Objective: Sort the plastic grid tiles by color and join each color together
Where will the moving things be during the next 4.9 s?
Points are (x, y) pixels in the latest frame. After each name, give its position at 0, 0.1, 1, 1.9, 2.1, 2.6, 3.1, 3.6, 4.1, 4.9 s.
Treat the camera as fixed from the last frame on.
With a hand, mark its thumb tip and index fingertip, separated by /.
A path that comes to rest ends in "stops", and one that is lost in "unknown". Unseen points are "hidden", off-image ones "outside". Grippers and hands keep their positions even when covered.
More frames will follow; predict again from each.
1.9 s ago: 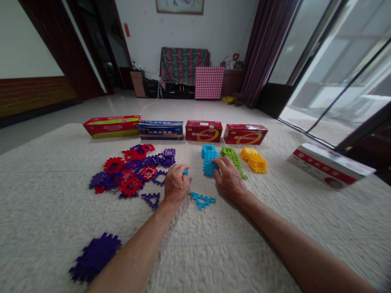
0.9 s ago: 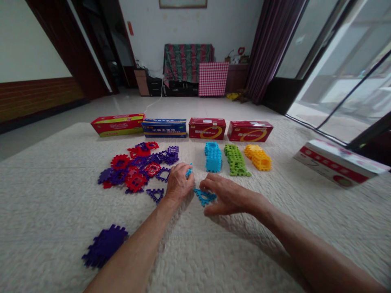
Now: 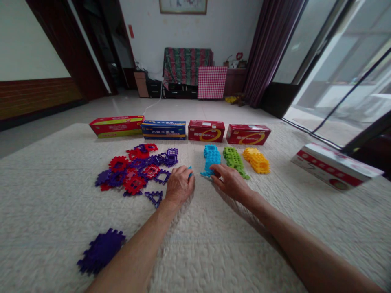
light blue triangle tile: (190, 169) (190, 169) (199, 175) (207, 175) (209, 175) (210, 175) stops
solid purple square tile: (102, 251) (102, 251) (102, 251) (102, 251) (102, 251) (102, 251) (102, 251) (102, 251) (102, 251) (116, 236)
left hand: (192, 176)/(193, 175) (192, 176)/(193, 175) (198, 170)/(201, 170) (198, 172)/(200, 174) (197, 171)/(198, 172) (198, 173)/(198, 172) (197, 173)/(198, 172) (188, 170)/(192, 167) (171, 174)/(178, 167) (128, 237)/(130, 219)
right hand: (213, 176)/(209, 171) (213, 176)/(210, 172) (208, 175)/(204, 166) (219, 178)/(219, 180) (222, 175)/(222, 179) (223, 175)/(223, 181) (221, 174)/(220, 177) (205, 187)/(203, 189) (192, 181)/(188, 179) (188, 184)/(183, 180)

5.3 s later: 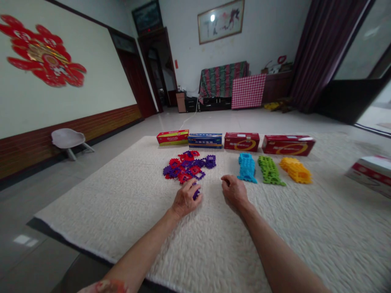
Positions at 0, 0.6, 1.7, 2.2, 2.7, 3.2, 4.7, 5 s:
solid purple square tile: (196, 193) (199, 180) stops
red grid tile: (194, 154) (194, 154) (193, 153) (212, 157) stops
left hand: (199, 193)/(201, 186) (195, 165)/(197, 162) (194, 155)/(194, 156) (211, 158)/(211, 158) (186, 157)/(187, 155) (185, 159)/(186, 154) (187, 158)/(182, 151) (191, 159)/(182, 152)
right hand: (225, 181)/(221, 179) (212, 164)/(210, 159) (204, 165)/(203, 163) (221, 150)/(217, 151) (211, 161)/(209, 159) (216, 163)/(213, 159) (212, 161)/(211, 161) (212, 161)/(211, 161)

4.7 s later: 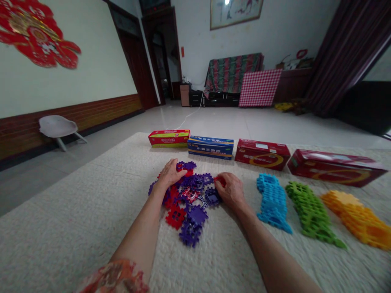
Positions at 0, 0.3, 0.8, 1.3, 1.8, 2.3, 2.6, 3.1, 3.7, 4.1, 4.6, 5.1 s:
red grid tile: (217, 180) (218, 179) (218, 180) (222, 182) (226, 182) hidden hidden hidden hidden hidden hidden hidden
red square tile: (187, 173) (185, 170) (185, 175) (184, 174) (205, 174) (214, 176) (225, 181) (223, 182) (224, 182) (222, 181) stops
red square tile with cutout: (168, 178) (168, 178) (168, 178) (168, 178) (168, 178) (168, 178) (168, 178) (176, 177) (177, 178) (181, 178) stops
left hand: (185, 171)/(178, 160) (189, 173)/(179, 160) (183, 174)/(184, 160) (179, 170)/(186, 163) (198, 169)/(202, 161) (198, 171)/(201, 165) (176, 173)/(175, 166) (182, 176)/(180, 175) (179, 168)/(179, 167) (185, 171)/(183, 173) (184, 181)/(185, 172) (181, 185)/(186, 174)
right hand: (218, 181)/(216, 179) (218, 181)/(216, 180) (217, 182)/(216, 181) (223, 186)/(220, 180) (220, 184)/(219, 170) (213, 181)/(214, 174) (224, 184)/(226, 175) (223, 187)/(222, 179) (225, 187)/(226, 182) (220, 185)/(218, 177) (221, 187)/(218, 179) (221, 188)/(218, 181)

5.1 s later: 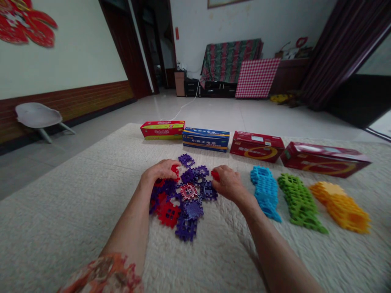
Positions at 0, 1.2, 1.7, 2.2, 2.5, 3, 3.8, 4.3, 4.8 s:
red square tile with cutout: (175, 171) (220, 176) (206, 178) (212, 178) (220, 177) stops
red open-frame tile: hidden (164, 181) (164, 181) (154, 179) (154, 179) (152, 178) (151, 176) (151, 175) (145, 176)
left hand: (175, 178)/(181, 166) (223, 183)/(222, 167) (164, 169)/(170, 165) (159, 177)/(162, 173) (158, 178)/(162, 174) (155, 180)/(158, 175) (146, 175)/(150, 171) (146, 175)/(151, 171) (143, 174)/(146, 169)
right hand: (216, 181)/(213, 174) (231, 162)/(228, 154) (205, 181)/(202, 173) (210, 181)/(208, 174) (218, 181)/(216, 174) (181, 179)/(178, 175) (168, 181)/(172, 177) (172, 173)/(171, 175) (160, 177)/(164, 174)

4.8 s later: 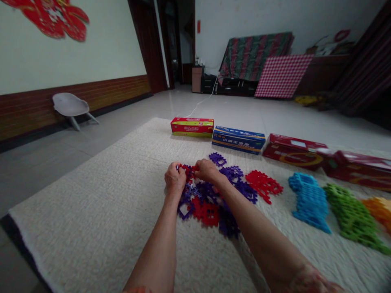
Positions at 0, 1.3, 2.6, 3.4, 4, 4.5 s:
red open-frame tile: (189, 171) (197, 168) (245, 168) (265, 175) hidden hidden
red square window tile: (224, 191) (224, 191) (224, 191) hidden hidden (252, 177)
small purple tile: hidden (184, 167) (181, 168) (191, 176) stops
left hand: (179, 168)/(181, 164) (181, 167)/(183, 164) (186, 166)/(187, 164) (241, 195)/(244, 192) (244, 200)/(239, 197) (249, 184)/(247, 168)
right hand: (194, 173)/(196, 170) (201, 169)/(198, 164) (234, 171)/(234, 163) (263, 174)/(262, 166) (257, 180)/(253, 175) (256, 183)/(254, 180)

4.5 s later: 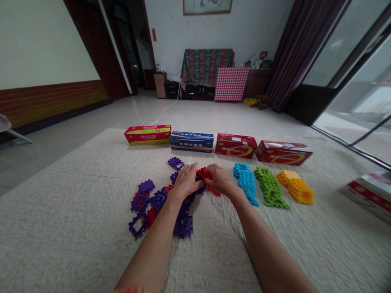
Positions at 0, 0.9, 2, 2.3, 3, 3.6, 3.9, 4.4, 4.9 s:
red square grid tile: hidden hidden hidden (168, 188) (164, 188) (169, 184) (180, 198) (202, 200) (212, 190)
small red tile: (137, 199) (137, 199) (137, 199) hidden hidden (141, 189) (150, 184) (196, 194) hidden
left hand: (202, 180)/(199, 166) (190, 175)/(194, 174) (192, 190)/(189, 180) (168, 176)/(171, 173) (144, 191)/(143, 184) (143, 192)/(147, 184) (148, 180)/(151, 176) (193, 192)/(197, 185) (170, 188)/(172, 184)
right hand: (207, 179)/(206, 177) (209, 171)/(203, 172) (207, 184)/(203, 172) (201, 180)/(196, 175) (169, 192)/(165, 187) (173, 184)/(168, 183) (185, 200)/(182, 196) (204, 205)/(199, 196) (215, 193)/(213, 185)

